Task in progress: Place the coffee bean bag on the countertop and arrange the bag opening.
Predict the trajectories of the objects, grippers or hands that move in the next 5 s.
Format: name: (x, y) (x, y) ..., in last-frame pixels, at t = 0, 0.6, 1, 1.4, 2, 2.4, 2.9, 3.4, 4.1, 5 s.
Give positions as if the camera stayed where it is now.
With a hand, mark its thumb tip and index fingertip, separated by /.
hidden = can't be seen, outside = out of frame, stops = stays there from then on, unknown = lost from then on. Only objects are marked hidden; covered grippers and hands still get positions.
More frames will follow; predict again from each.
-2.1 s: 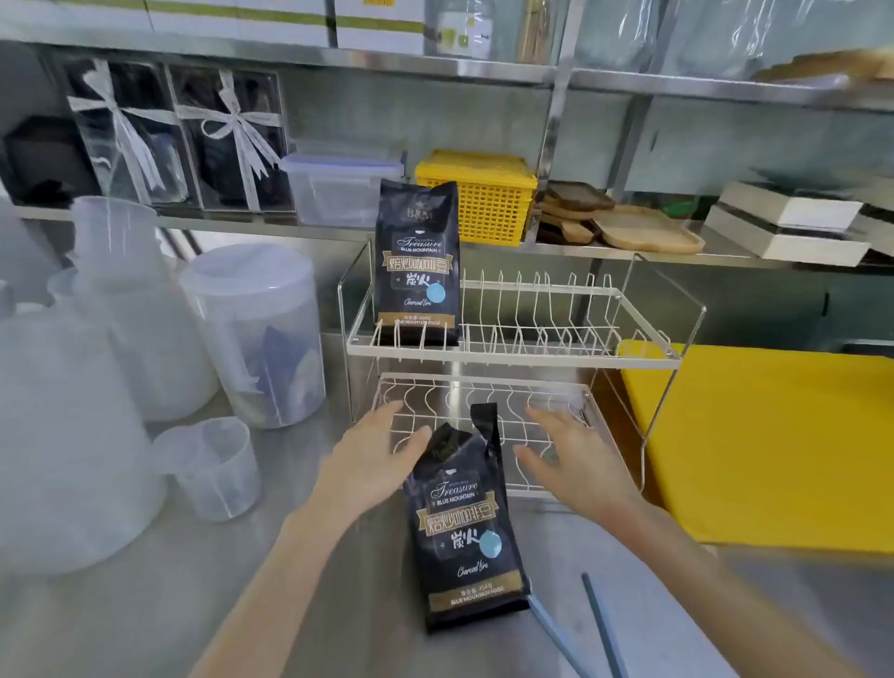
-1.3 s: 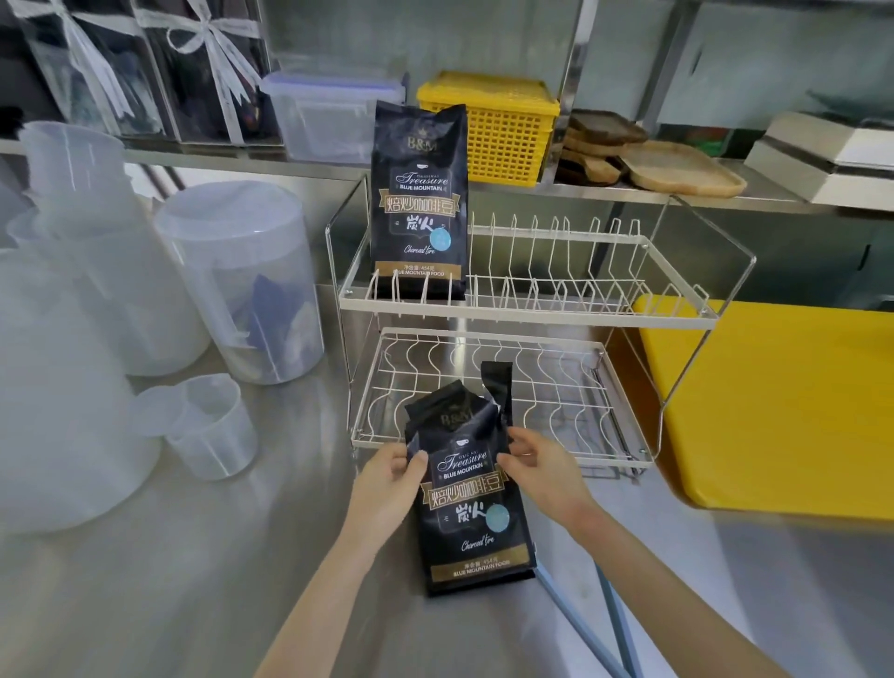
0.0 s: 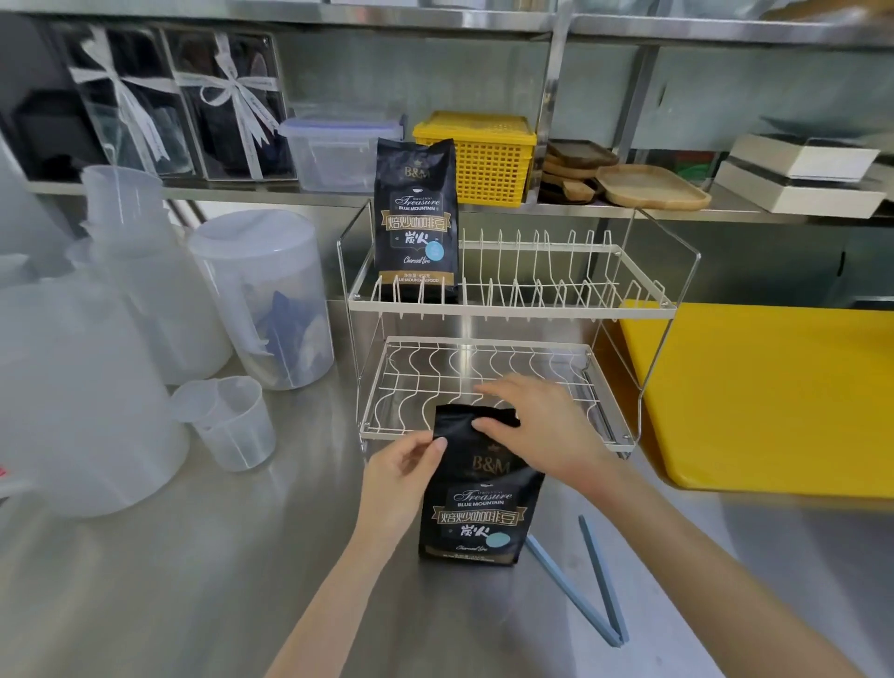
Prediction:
black coffee bean bag: (479, 496) (483, 502) (477, 515) (464, 512) (474, 515) (471, 521) (470, 523) (472, 530) (473, 540) (476, 552)
left hand: (444, 444)/(449, 445) (481, 473)/(471, 467) (477, 463)/(474, 459) (450, 453)/(449, 463) (454, 470)/(457, 482) (450, 467)/(455, 478) (438, 469)/(436, 472) (435, 480)/(428, 457) (438, 491)/(447, 463) (472, 494)/(474, 491)
right hand: (477, 411)/(472, 386) (479, 415)/(465, 406) (458, 422)/(443, 421) (497, 476)/(508, 420) (505, 470)/(508, 467) (512, 486)/(508, 494) (517, 481)/(517, 485) (515, 499)/(520, 486) (507, 498)/(510, 467) (516, 503)/(508, 490)

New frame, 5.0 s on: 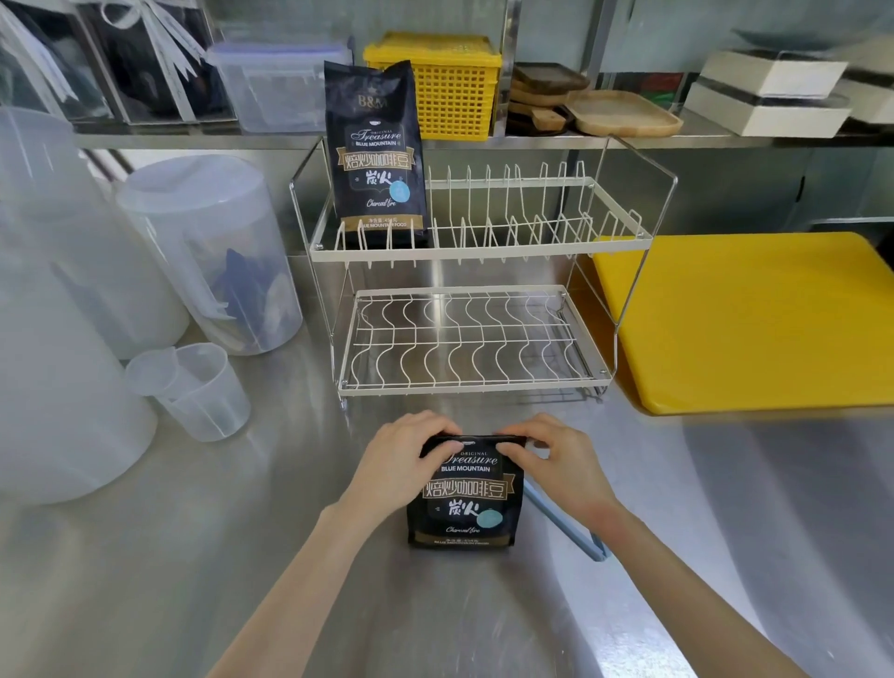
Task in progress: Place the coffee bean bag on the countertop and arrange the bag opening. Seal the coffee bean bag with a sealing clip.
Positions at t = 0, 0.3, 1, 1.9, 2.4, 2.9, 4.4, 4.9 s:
light blue sealing clip: (566, 523) (566, 523) (569, 495) (499, 442) (469, 445) (428, 435) (404, 438) (405, 441)
left hand: (458, 438)/(460, 436) (458, 438)/(458, 435) (455, 438)/(456, 430) (430, 467)/(431, 448) (432, 473)/(427, 448) (435, 468)/(428, 447) (408, 446)/(409, 438) (410, 447)/(392, 448)
right hand: (502, 443)/(494, 431) (554, 451)/(542, 443) (578, 513)/(579, 510) (539, 454)/(533, 443) (516, 452)/(521, 441) (480, 443)/(486, 419) (423, 442)/(413, 427) (423, 444)/(416, 434)

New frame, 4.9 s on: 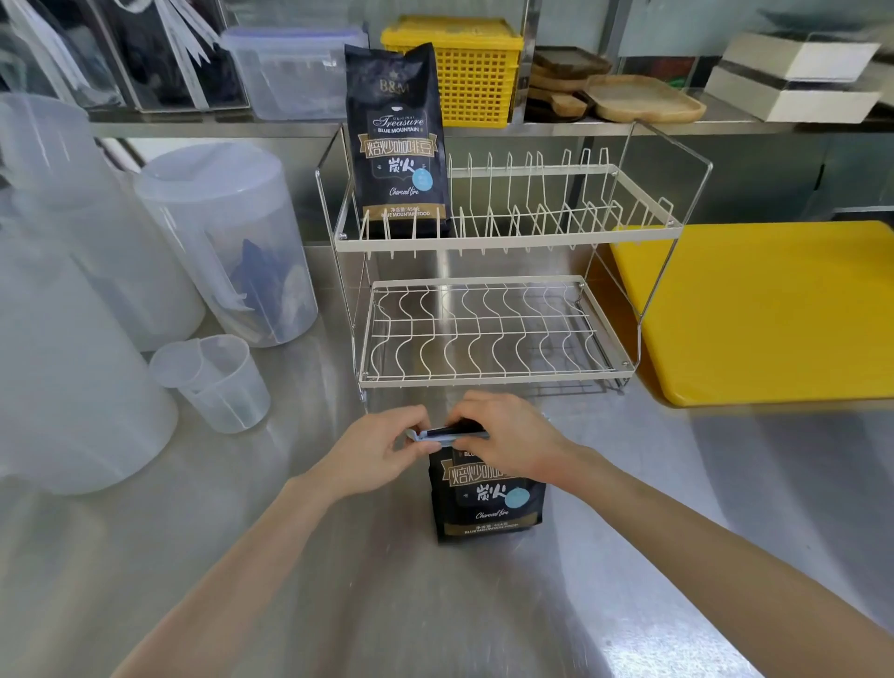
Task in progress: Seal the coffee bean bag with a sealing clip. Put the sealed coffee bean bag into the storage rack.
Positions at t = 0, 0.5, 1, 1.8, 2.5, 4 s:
black coffee bean bag: (486, 486) (486, 481) (490, 477) (486, 459) (512, 321) (495, 143)
light blue sealing clip: (455, 435) (472, 427) (484, 429) (482, 407) (513, 254) (490, 82)
left hand: (438, 440)/(420, 440) (439, 440)/(437, 436) (444, 424)/(441, 434) (455, 491)/(461, 468) (465, 351)/(465, 322) (458, 161)/(457, 151)
right hand: (452, 436)/(443, 427) (479, 435)/(471, 401) (515, 423)/(515, 414) (527, 476)/(515, 461) (560, 335)/(558, 304) (535, 143)/(531, 127)

